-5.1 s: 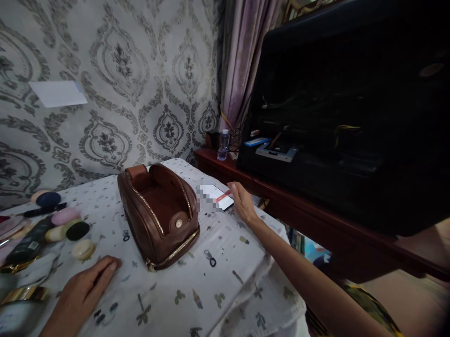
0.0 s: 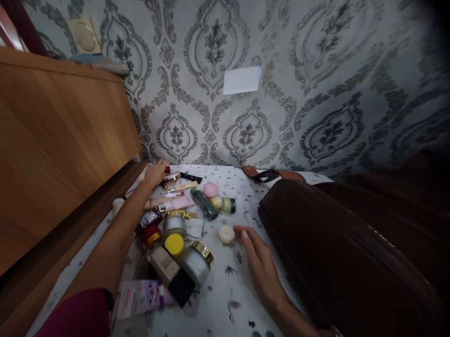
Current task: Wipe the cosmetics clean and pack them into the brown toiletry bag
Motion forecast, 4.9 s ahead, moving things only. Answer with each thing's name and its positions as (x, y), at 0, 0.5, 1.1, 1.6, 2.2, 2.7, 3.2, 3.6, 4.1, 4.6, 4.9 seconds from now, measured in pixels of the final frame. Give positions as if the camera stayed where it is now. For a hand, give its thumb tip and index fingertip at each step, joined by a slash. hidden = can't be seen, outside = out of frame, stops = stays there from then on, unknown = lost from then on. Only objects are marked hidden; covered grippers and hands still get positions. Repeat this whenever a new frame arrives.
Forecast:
red jar with rose-gold lid: (166, 170) (214, 209) (252, 297) (257, 298) (259, 303) (259, 304) (259, 303) (255, 297) (256, 303) stops
white tissue: (195, 227) (195, 227) (195, 227) (195, 227) (195, 227) (184, 218) (175, 210) (180, 222) (199, 245) (163, 274) (177, 263)
frosted glass jar with gold lid: (196, 262) (196, 262) (196, 262) (196, 262) (208, 284) (221, 272) (252, 288) stops
left hand: (167, 173)/(167, 167) (211, 214)/(214, 205) (179, 227)/(183, 219) (193, 222)/(190, 222) (205, 300)/(198, 256) (213, 258)/(209, 241) (173, 215)/(170, 208) (185, 216)/(184, 214) (202, 230)/(203, 236) (151, 323)/(142, 308) (163, 302)/(150, 281)
right hand: (241, 230)/(231, 230) (240, 237)/(233, 224) (239, 304)/(234, 260) (242, 305)/(236, 263) (243, 308)/(236, 266) (244, 309)/(236, 266) (244, 307)/(236, 267) (240, 304)/(235, 265) stops

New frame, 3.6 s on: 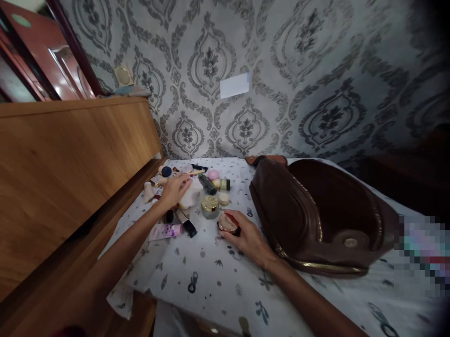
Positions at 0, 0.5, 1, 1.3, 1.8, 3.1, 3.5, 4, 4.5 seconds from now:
white tissue: (190, 193) (201, 206) (179, 224) (187, 217) (207, 191) (211, 228) (215, 224) stops
left hand: (190, 185)/(191, 185) (200, 191)/(202, 197) (172, 240)/(167, 234) (177, 228)/(171, 218) (198, 195)/(195, 192) (214, 231)/(216, 233) (216, 224)/(216, 227) (217, 226)/(219, 231) (213, 224)/(218, 226)
right hand: (222, 231)/(222, 213) (221, 231)/(222, 213) (221, 231)/(222, 213) (222, 231)/(222, 213) (222, 235)/(224, 211) (225, 242)/(227, 204) (225, 241)/(229, 202) (225, 241)/(228, 226) (224, 241)/(221, 216)

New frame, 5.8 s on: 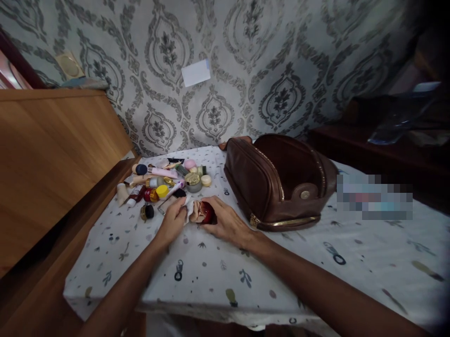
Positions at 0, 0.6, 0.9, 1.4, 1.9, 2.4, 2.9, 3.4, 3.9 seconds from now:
red jar with rose-gold lid: (203, 213) (206, 205) (205, 204) (210, 204) (210, 206) (205, 213) (199, 217) (202, 213) (205, 209)
white tissue: (190, 209) (191, 213) (191, 213) (195, 219) (198, 217) (195, 210) (189, 218) (192, 211) (195, 209)
left hand: (187, 207)/(193, 206) (194, 208)/(196, 202) (194, 207)/(192, 207) (196, 210)/(189, 215) (196, 211)/(194, 210) (194, 207)/(194, 200) (189, 204)/(194, 207) (192, 206)/(198, 201) (193, 211)/(201, 201)
right hand: (202, 225)/(199, 205) (201, 216)/(204, 199) (202, 216)/(204, 199) (203, 214)/(206, 199) (204, 217)/(205, 197) (204, 223)/(197, 204) (203, 225)/(191, 206) (201, 222)/(197, 204) (201, 222)/(201, 199)

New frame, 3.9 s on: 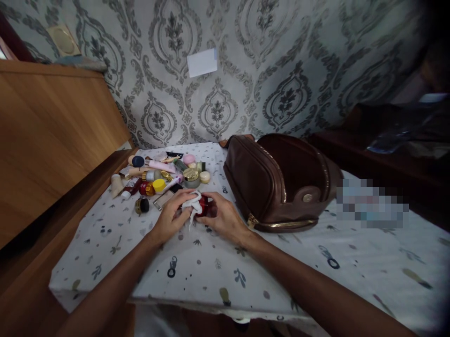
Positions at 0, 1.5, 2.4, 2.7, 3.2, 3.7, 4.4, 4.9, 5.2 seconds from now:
red jar with rose-gold lid: (202, 206) (202, 204) (207, 203) (205, 198) (200, 198) (199, 203) (198, 215) (203, 208) (202, 202)
left hand: (191, 207)/(199, 198) (187, 204)/(194, 196) (191, 210)/(203, 201) (184, 209)/(197, 202) (181, 202)/(185, 203) (181, 207)/(190, 201) (179, 211)/(193, 200) (183, 207)/(198, 212) (178, 205)/(192, 213)
right hand: (198, 218)/(199, 195) (197, 214)/(202, 197) (198, 210)/(204, 200) (202, 200)/(203, 197) (204, 201)/(200, 193) (202, 210)/(199, 196) (196, 217)/(198, 211) (199, 207)/(203, 207) (203, 202)/(201, 200)

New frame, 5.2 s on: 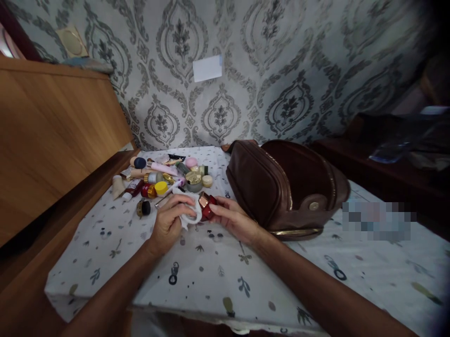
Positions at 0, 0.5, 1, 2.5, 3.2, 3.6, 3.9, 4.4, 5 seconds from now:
red jar with rose-gold lid: (206, 207) (200, 222) (204, 210) (204, 211) (203, 209) (202, 211) (203, 212) (202, 211) (200, 213)
white tissue: (193, 213) (191, 216) (188, 202) (184, 212) (185, 209) (187, 209) (187, 213) (185, 214) (187, 209)
left hand: (182, 209)/(196, 218) (184, 211)/(196, 212) (183, 208)/(191, 204) (189, 207)/(188, 200) (188, 205)/(189, 201) (190, 206)/(195, 206) (189, 209)/(194, 208) (186, 208)/(189, 207) (186, 206)/(191, 205)
right hand: (208, 207)/(205, 204) (201, 236)/(196, 210) (203, 223)/(203, 199) (201, 217)/(201, 196) (203, 221)/(201, 205) (203, 219)/(202, 201) (203, 216)/(203, 201) (205, 222)/(201, 198) (202, 223)/(196, 202)

